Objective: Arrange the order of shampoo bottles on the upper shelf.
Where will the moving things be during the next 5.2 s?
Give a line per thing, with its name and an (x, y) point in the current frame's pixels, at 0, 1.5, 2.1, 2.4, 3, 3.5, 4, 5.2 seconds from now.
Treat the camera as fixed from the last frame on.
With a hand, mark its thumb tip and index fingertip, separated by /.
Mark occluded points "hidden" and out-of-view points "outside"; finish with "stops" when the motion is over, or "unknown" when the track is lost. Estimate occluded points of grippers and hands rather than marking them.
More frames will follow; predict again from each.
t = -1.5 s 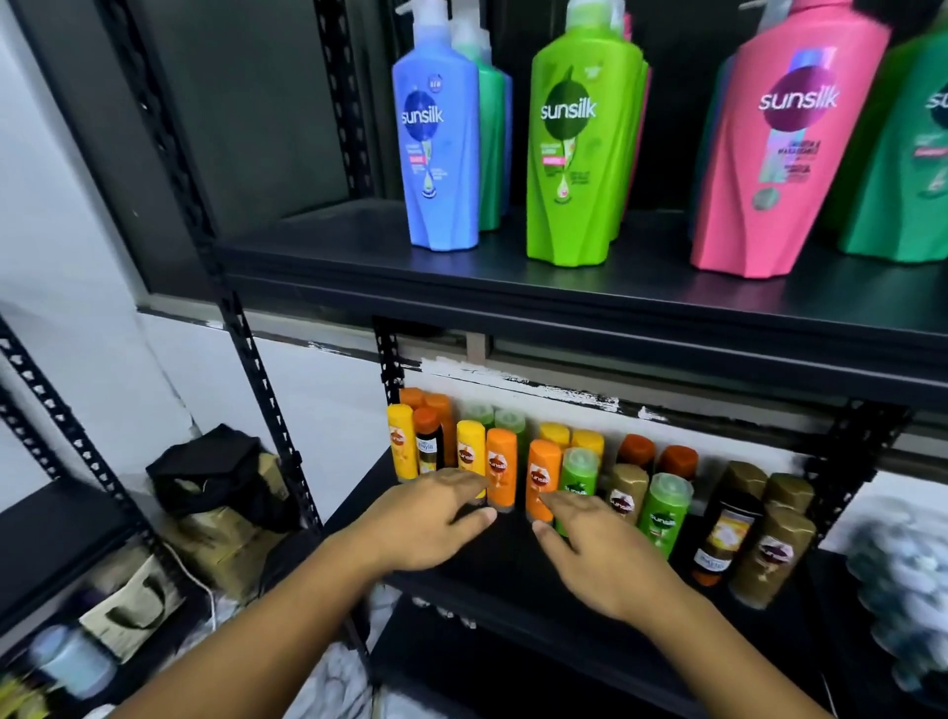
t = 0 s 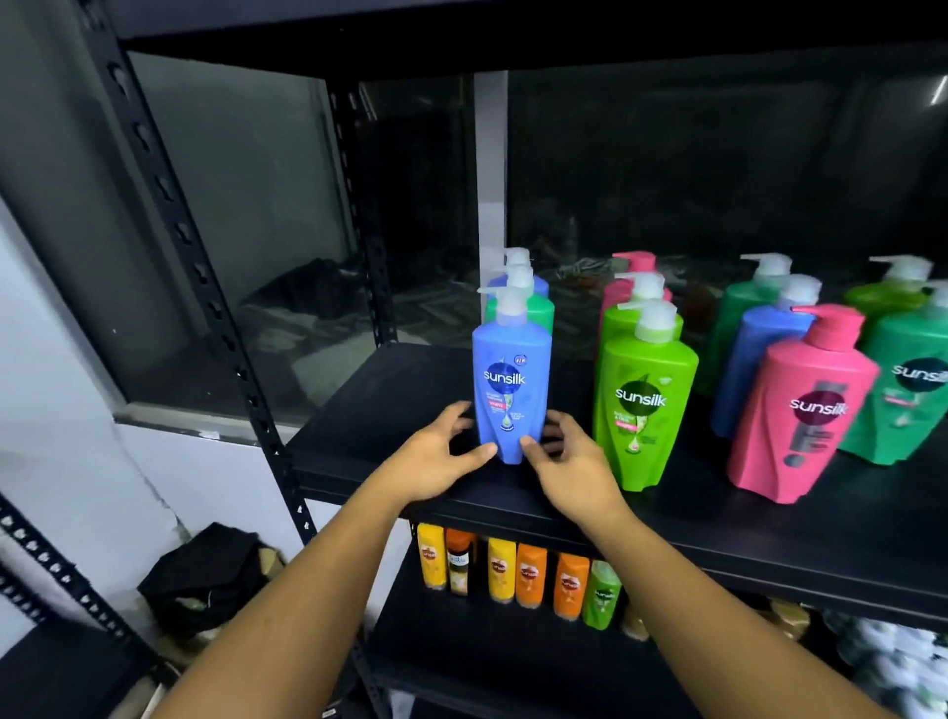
blue Sunsilk pump bottle: (511, 385) (447, 354) (454, 357) (481, 352) (491, 341) (512, 355) stops
teal green Sunsilk pump bottle: (539, 316) (522, 356) (524, 393) (524, 394) (522, 393) (514, 390) (482, 388) (427, 364)
left hand: (495, 447)/(474, 403) (451, 407)/(436, 372) (449, 412)/(441, 378) (486, 413)/(480, 378) (496, 409)/(496, 385) (502, 439)/(496, 398) (478, 449)/(467, 400) (539, 484)/(546, 456)
right hand: (525, 444)/(537, 418) (513, 409)/(535, 361) (513, 451)/(536, 397) (512, 452)/(539, 397) (515, 449)/(534, 394) (518, 448)/(530, 395) (498, 458)/(512, 405) (572, 493)/(571, 475)

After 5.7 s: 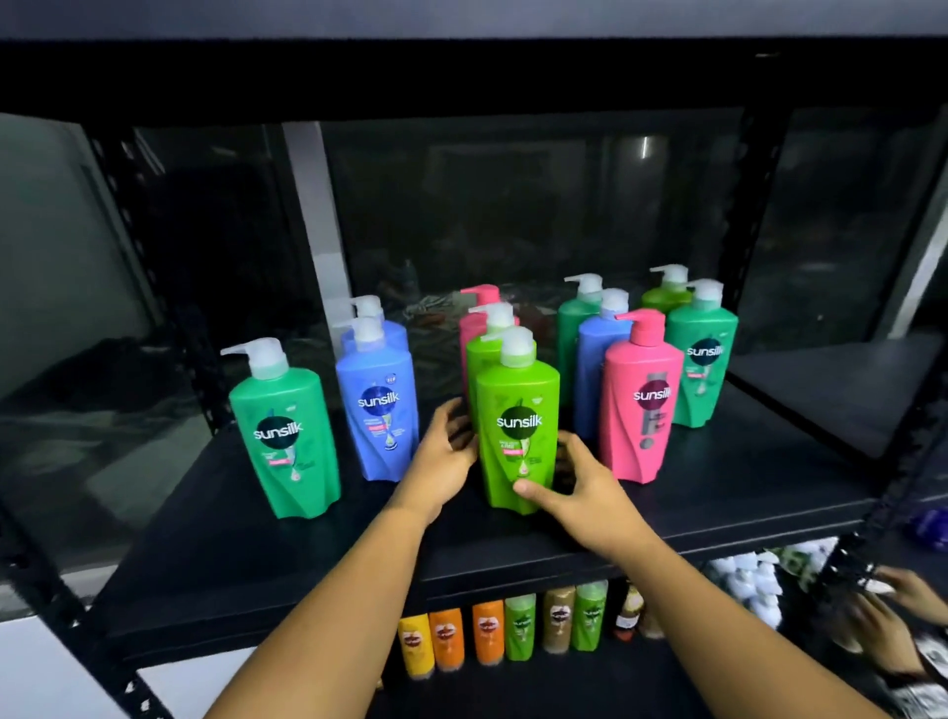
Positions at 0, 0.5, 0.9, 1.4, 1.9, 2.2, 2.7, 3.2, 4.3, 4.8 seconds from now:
lime green Sunsilk pump bottle: (518, 433) (532, 430) (534, 428) (539, 432) (650, 465) (731, 456) (790, 432) (801, 408) stops
lime green Sunsilk pump bottle: (477, 371) (484, 382) (484, 384) (477, 403) (552, 454) (632, 457) (711, 440) (731, 419) (727, 411) (727, 411)
left hand: (482, 447)/(464, 408) (488, 446)/(477, 414) (501, 449)/(489, 402) (494, 459)/(472, 424) (558, 512)/(532, 456) (636, 519)/(610, 466) (729, 500)/(688, 450) (758, 470)/(698, 432) (618, 516)/(603, 485) (564, 514)/(549, 478)
right hand: (516, 489)/(540, 439) (529, 481)/(551, 436) (521, 485)/(549, 428) (530, 489)/(552, 434) (639, 529)/(661, 469) (715, 518)/(737, 460) (771, 488)/(796, 438) (781, 463)/(810, 426) (672, 516)/(663, 513) (646, 512)/(632, 495)

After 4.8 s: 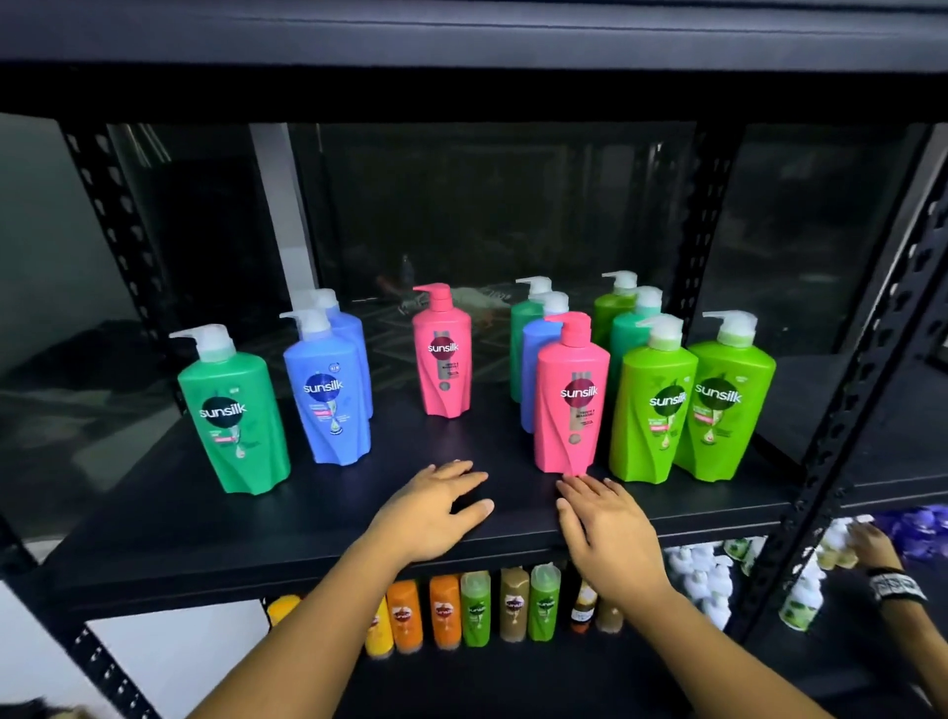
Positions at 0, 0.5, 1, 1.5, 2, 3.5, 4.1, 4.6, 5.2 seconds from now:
pink Sunsilk pump bottle: (570, 405) (570, 405) (570, 405) (565, 407) (518, 407) (444, 385) stops
left hand: (488, 502)/(483, 469) (486, 497)/(475, 466) (480, 496)/(469, 466) (479, 494)/(469, 464) (469, 494)/(462, 464) (428, 480)/(414, 445) (428, 481)/(414, 445) (374, 480)/(371, 470) (345, 473)/(339, 442)
right hand: (565, 504)/(559, 489) (568, 506)/(561, 486) (570, 506)/(561, 488) (538, 470)/(596, 420) (509, 457)/(544, 420) (445, 441)/(470, 403) (447, 438)/(472, 401) (439, 447)/(476, 410) (448, 437)/(479, 417)

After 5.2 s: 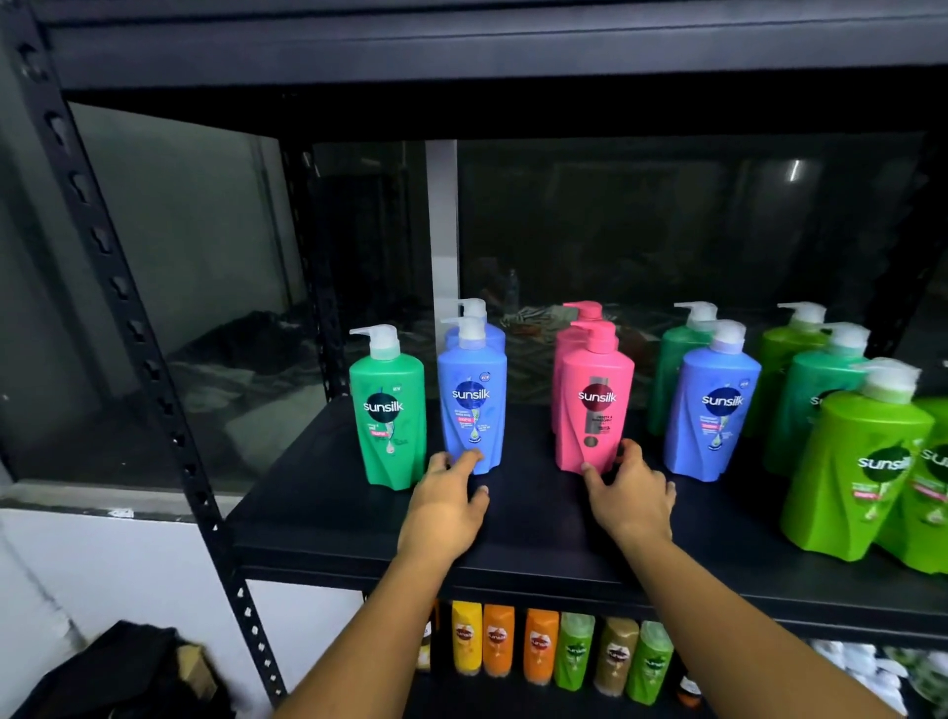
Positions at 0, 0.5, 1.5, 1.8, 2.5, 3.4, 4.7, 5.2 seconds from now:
blue Sunsilk pump bottle: (711, 412) (711, 412) (711, 412) (711, 412) (711, 412) (718, 419) (611, 479) (493, 448)
left hand: (483, 485)/(477, 452) (485, 474)/(457, 430) (484, 449)/(436, 406) (497, 490)/(462, 447) (641, 533)/(626, 493) (641, 531)/(627, 491) (524, 541)/(517, 500) (466, 537)/(449, 489)
right hand: (587, 464)/(620, 447) (583, 457)/(618, 444) (579, 452)/(613, 424) (586, 493)/(602, 477) (686, 504)/(717, 473) (684, 468)/(725, 436) (602, 542)/(618, 500) (490, 515)/(504, 475)

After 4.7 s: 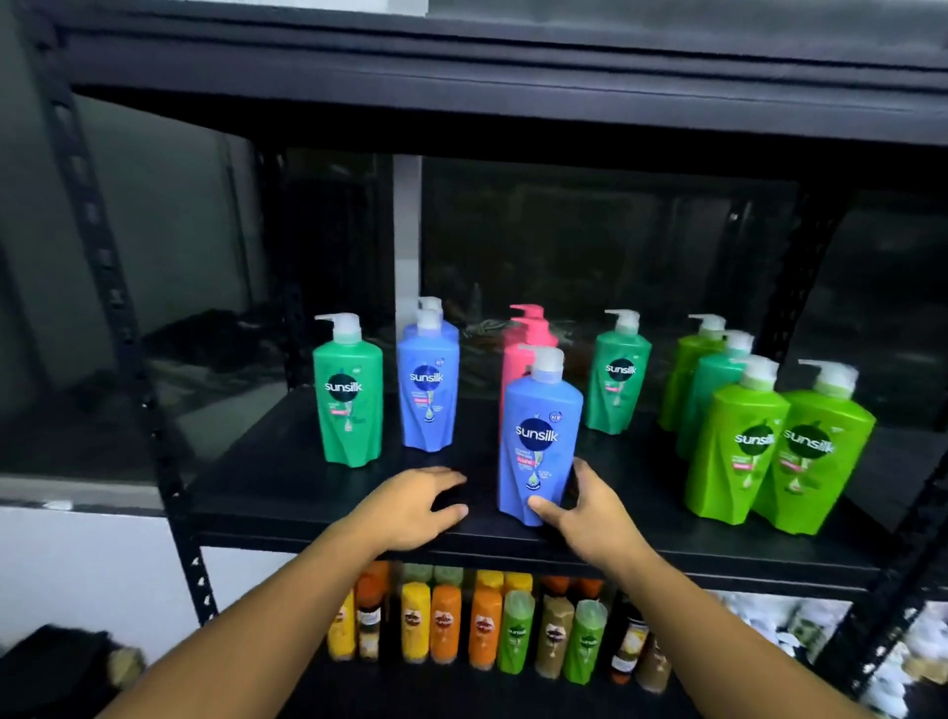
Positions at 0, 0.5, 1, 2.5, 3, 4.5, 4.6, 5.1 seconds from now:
teal green Sunsilk pump bottle: (348, 400) (348, 400) (348, 400) (348, 400) (346, 397) (622, 440) (632, 434) (682, 393)
blue Sunsilk pump bottle: (538, 448) (441, 425) (430, 420) (421, 415) stops
left hand: (464, 507)/(461, 475) (412, 502)/(400, 465) (408, 466)/(394, 430) (348, 455)/(312, 431) (371, 444)/(332, 393) (602, 495)/(569, 448) (603, 483)/(577, 441) (627, 452)/(602, 418)
right hand: (531, 506)/(546, 471) (435, 485)/(450, 452) (438, 480)/(453, 440) (438, 494)/(462, 468) (441, 498)/(470, 465) (615, 522)/(629, 492) (616, 523)/(635, 490) (636, 516)/(641, 486)

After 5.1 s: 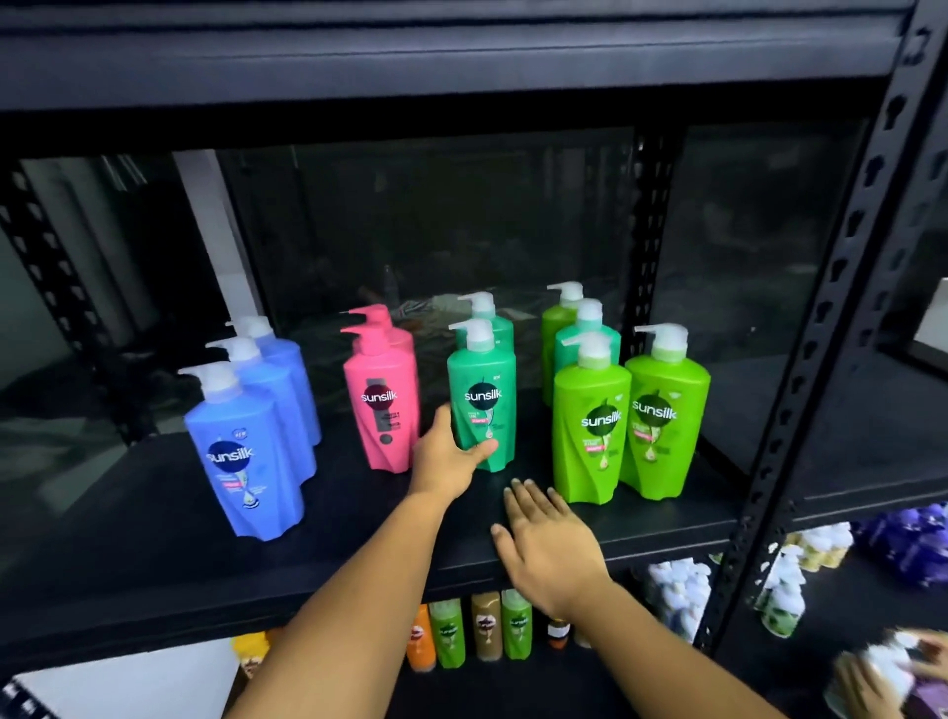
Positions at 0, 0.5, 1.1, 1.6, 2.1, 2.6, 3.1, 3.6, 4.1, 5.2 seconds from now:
teal green Sunsilk pump bottle: (483, 405) (502, 393) (509, 399) stops
lime green Sunsilk pump bottle: (661, 426) (661, 426) (661, 426) (661, 426) (658, 424) (601, 436) (576, 441) (576, 441) (575, 439) (604, 410)
lime green Sunsilk pump bottle: (591, 431) (591, 431) (591, 431) (591, 431) (579, 429) (522, 432) (499, 434) (498, 435) (501, 428) (546, 407)
teal green Sunsilk pump bottle: (569, 350) (569, 350) (569, 350) (569, 350) (569, 350) (569, 350) (569, 350) (601, 364) (655, 424) (668, 437)
left hand: (495, 447)/(468, 415) (504, 436)/(478, 413) (492, 487)/(476, 457) (591, 492)/(547, 431) (604, 473)/(565, 433) (550, 474)/(514, 441) (525, 480)/(484, 439) (526, 473)/(487, 440) (560, 491)/(483, 427) (585, 458)/(513, 418)
right hand: (497, 522)/(510, 482) (497, 524)/(507, 484) (510, 536)/(504, 510) (661, 478)/(688, 457) (648, 446)/(683, 414) (600, 466)/(621, 421) (613, 389)/(628, 355) (582, 407)/(604, 373) (638, 432)/(678, 402) (632, 466)/(694, 418)

